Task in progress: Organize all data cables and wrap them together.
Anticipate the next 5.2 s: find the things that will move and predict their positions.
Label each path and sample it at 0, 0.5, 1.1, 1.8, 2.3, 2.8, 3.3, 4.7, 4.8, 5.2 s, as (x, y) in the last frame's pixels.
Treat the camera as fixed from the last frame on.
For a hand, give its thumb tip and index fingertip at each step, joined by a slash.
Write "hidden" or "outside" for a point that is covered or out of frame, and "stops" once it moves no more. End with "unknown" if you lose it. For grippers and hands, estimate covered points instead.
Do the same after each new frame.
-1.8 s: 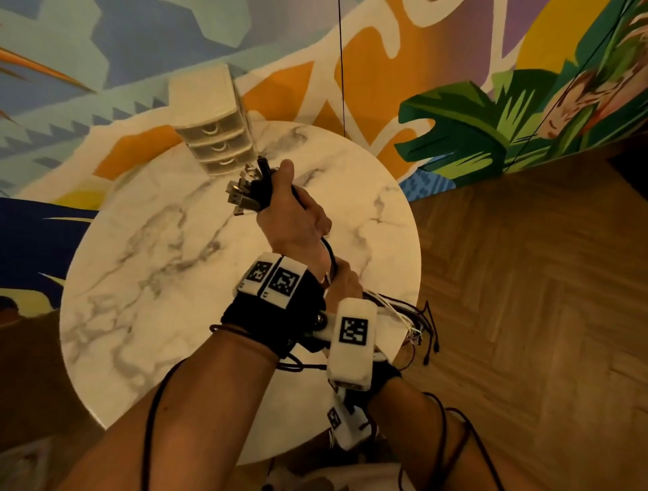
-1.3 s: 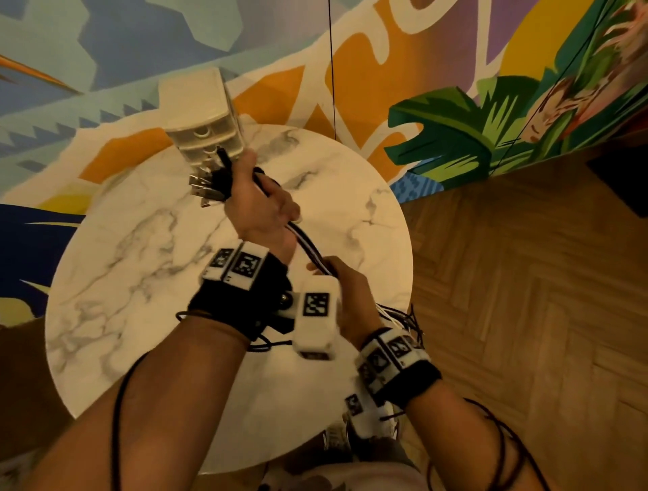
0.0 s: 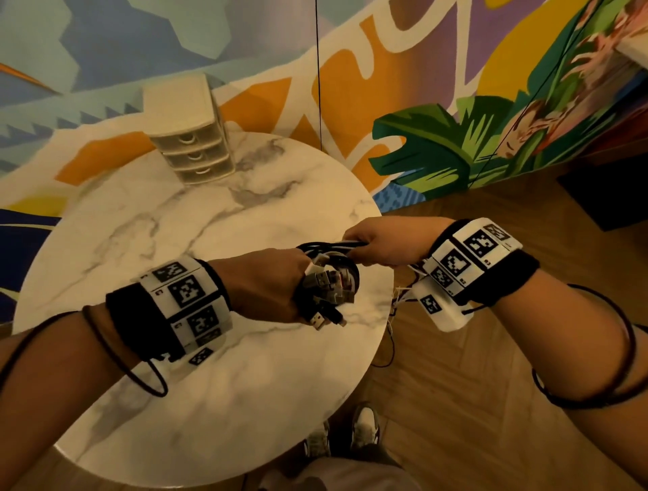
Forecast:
bundle of black and white data cables: (326, 273) (287, 210) (284, 208) (292, 224) (312, 253) (330, 246) (331, 241) (276, 247) (271, 247) (261, 236)
left hand: (327, 319)/(321, 308) (306, 233)/(298, 236) (297, 211)/(308, 217) (305, 223)/(315, 216) (321, 267)/(309, 270) (339, 274)/(342, 271) (350, 274)/(354, 267) (291, 248)/(303, 237) (278, 241)/(296, 224) (277, 233)/(291, 223)
right hand: (348, 255)/(357, 264) (322, 212)/(337, 224) (302, 227)/(300, 243) (266, 302)/(268, 323) (324, 294)/(324, 280) (342, 250)/(344, 253) (343, 229)/(327, 243) (306, 237)/(306, 257) (324, 224)/(319, 248) (348, 271)/(352, 272)

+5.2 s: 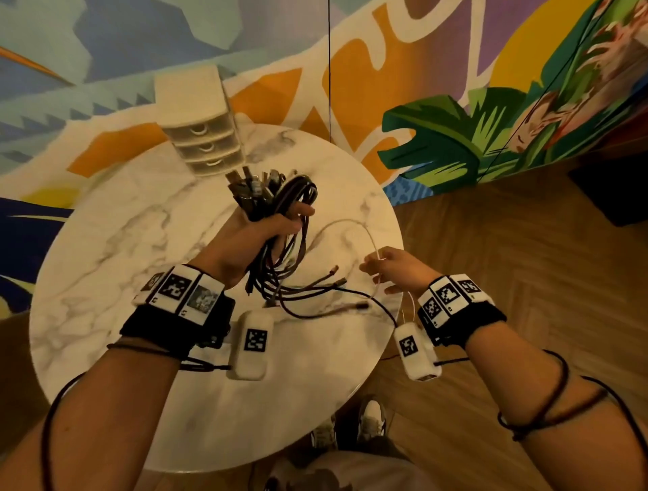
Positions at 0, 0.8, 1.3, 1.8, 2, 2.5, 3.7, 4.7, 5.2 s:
bundle of black and white data cables: (278, 225) (294, 207) (303, 230) (283, 206) (276, 199) (276, 203) (277, 243) (269, 200) (279, 200)
left hand: (295, 222)/(308, 212) (288, 188)/(301, 187) (299, 211)/(307, 217) (275, 186)/(276, 199) (272, 180)/(269, 195) (290, 199)/(292, 213) (273, 215)/(258, 238) (267, 160)/(273, 188) (282, 171)/(287, 201)
right hand: (361, 262)/(365, 263) (286, 294)/(278, 261) (325, 189)/(317, 203) (302, 220)/(285, 237) (266, 288)/(297, 301) (280, 263)/(298, 280) (410, 265)/(404, 273) (304, 299)/(306, 256) (303, 274)/(329, 281)

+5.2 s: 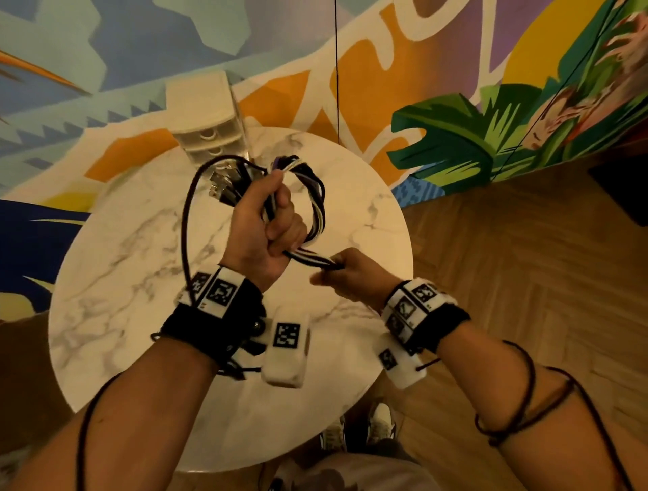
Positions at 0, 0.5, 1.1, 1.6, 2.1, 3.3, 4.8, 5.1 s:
bundle of black and white data cables: (282, 205) (316, 239) (317, 205) (318, 208) (317, 215) (340, 244) (311, 226) (309, 225)
left hand: (285, 176)/(289, 206) (338, 266)/(336, 268) (336, 216)/(340, 215) (331, 220)/(327, 241) (334, 208)/(342, 236) (355, 259)/(356, 253) (359, 240)/(347, 240) (335, 245)/(331, 244)
right hand: (308, 278)/(334, 284) (376, 243)/(392, 241) (332, 176)/(341, 212) (338, 197)/(346, 225) (333, 230)/(339, 243) (368, 281)/(384, 287) (329, 229)/(322, 254) (327, 234)/(319, 248)

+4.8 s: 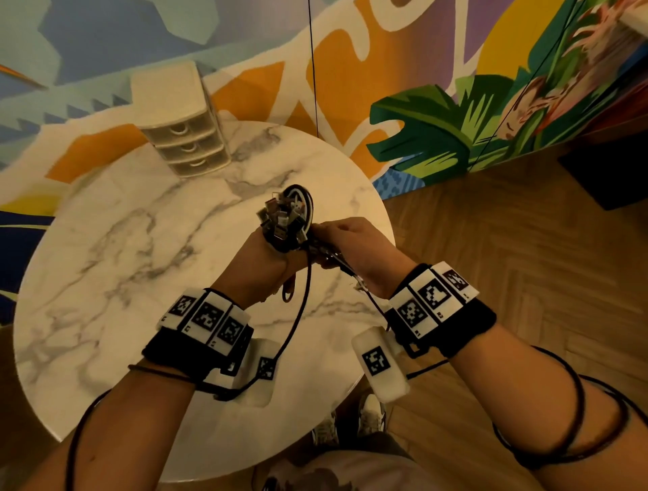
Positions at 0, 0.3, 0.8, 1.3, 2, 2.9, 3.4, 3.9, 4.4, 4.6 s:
bundle of black and white data cables: (292, 223) (289, 222) (278, 223) (276, 202) (338, 243) (324, 232) (341, 233) (304, 237) (273, 223) (280, 220)
left hand: (341, 236)/(329, 236) (317, 241)/(313, 240) (289, 227)/(299, 215) (291, 188)/(302, 175) (341, 289)/(357, 244) (331, 269)/(333, 229) (347, 258)/(346, 222) (316, 256)/(321, 242) (282, 224)/(288, 203) (283, 217)/(293, 200)
right hand: (311, 225)/(304, 251) (309, 231)/(301, 246) (354, 222)/(338, 235) (280, 291)/(281, 259) (327, 233)/(324, 240) (348, 183)/(299, 215) (343, 168)/(310, 191) (325, 189)/(291, 226) (299, 235)/(316, 217) (299, 234)/(299, 232)

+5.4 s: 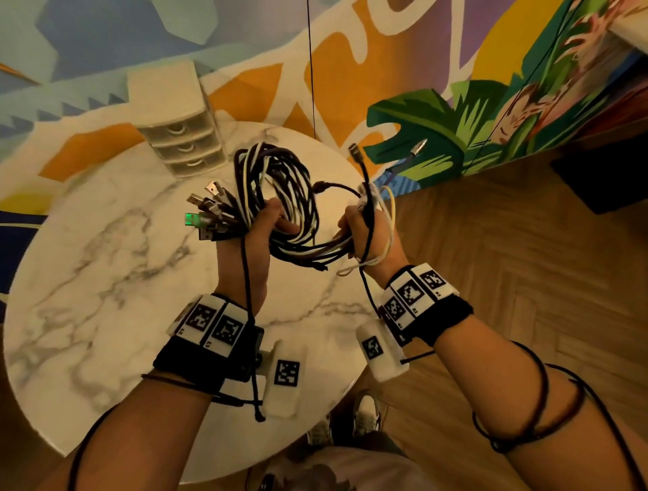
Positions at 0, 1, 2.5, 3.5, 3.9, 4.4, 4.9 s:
bundle of black and white data cables: (278, 208) (288, 222) (319, 225) (333, 275) (337, 281) (313, 269) (320, 254)
left hand: (272, 202)/(283, 214) (308, 214)/(302, 225) (336, 222)/(336, 228) (349, 259)/(316, 278) (362, 280)/(333, 293) (328, 259)/(307, 279) (328, 228)/(337, 253)
right hand: (347, 205)/(341, 223) (299, 262)/(300, 274) (342, 176)/(335, 187) (357, 228)/(327, 196) (327, 243)/(311, 233) (378, 186)/(401, 213) (347, 196)/(351, 224)

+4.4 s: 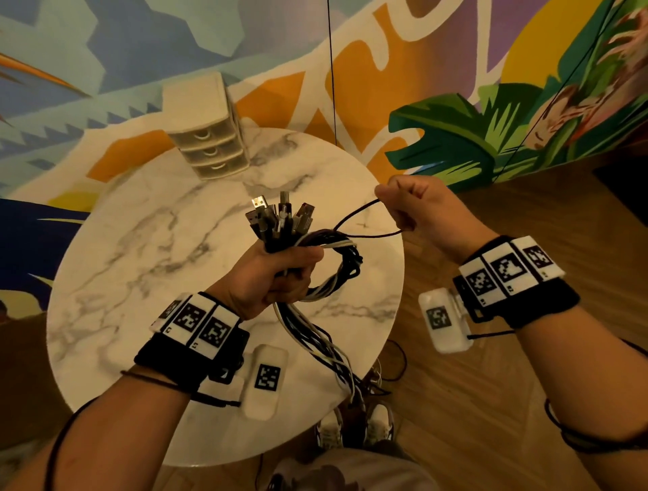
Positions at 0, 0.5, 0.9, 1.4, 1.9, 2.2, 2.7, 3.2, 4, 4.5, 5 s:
bundle of black and white data cables: (307, 265) (317, 253) (304, 233) (298, 225) (324, 230) (303, 197) (460, 85) (408, 65) (378, 170) (325, 149) (328, 140)
left hand: (319, 255)/(299, 274) (327, 227)/(334, 252) (310, 205)/(333, 223) (308, 200)/(296, 221) (331, 207)/(311, 235) (319, 176)/(303, 193) (483, 40)/(466, 89) (436, 9)/(427, 56) (401, 134)/(390, 163) (337, 108)/(333, 142) (326, 87)/(327, 126)
right hand: (376, 188)/(397, 214) (344, 197)/(348, 224) (311, 269)/(312, 284) (357, 293)/(367, 304) (311, 342)/(335, 337) (324, 273)/(332, 288) (398, 260)/(371, 272) (440, 159)/(441, 185) (369, 296)/(364, 280) (315, 267)/(337, 272) (373, 272)/(356, 263)

